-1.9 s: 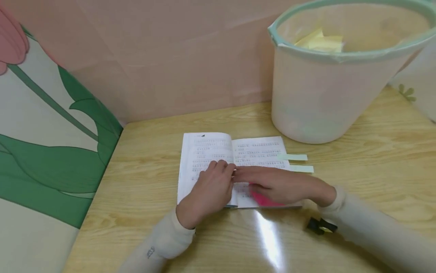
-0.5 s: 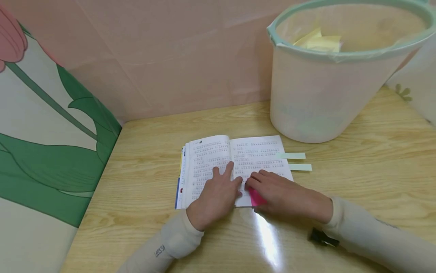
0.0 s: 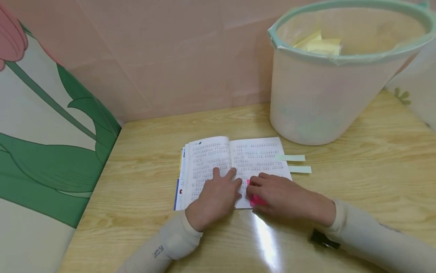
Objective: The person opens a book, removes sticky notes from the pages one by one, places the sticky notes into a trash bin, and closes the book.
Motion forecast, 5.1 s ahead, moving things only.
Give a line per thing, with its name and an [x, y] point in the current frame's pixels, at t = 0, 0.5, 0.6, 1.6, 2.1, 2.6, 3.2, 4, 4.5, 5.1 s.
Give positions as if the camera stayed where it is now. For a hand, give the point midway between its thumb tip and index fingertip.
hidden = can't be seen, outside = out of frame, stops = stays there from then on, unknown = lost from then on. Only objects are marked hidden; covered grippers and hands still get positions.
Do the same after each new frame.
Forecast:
pink square sticky note: [259, 195] [256, 190] [255, 189] [255, 189] [257, 184] [265, 179] [270, 176] [273, 168] [283, 156] [286, 126]
right hand: [262, 205] [264, 203] [265, 203] [268, 197] [273, 185] [279, 177] [285, 172] [291, 164] [300, 154] [313, 125]

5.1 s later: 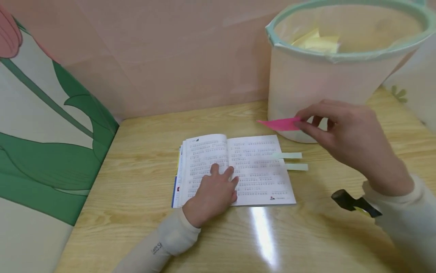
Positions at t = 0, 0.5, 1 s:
pink square sticky note: [283, 124] [315, 77] [360, 11]

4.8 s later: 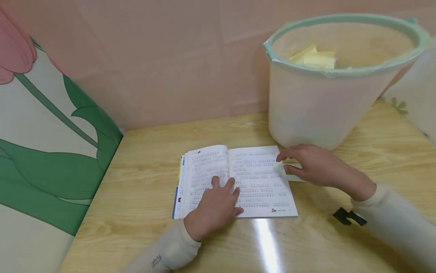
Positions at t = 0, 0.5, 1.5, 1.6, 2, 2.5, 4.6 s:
pale green sticky strip: [280, 165] [282, 166] [285, 164] [284, 165] [286, 160] [286, 158] hidden
right hand: [293, 166] [291, 171] [300, 167] [301, 165] [303, 158] [305, 156] [375, 31]

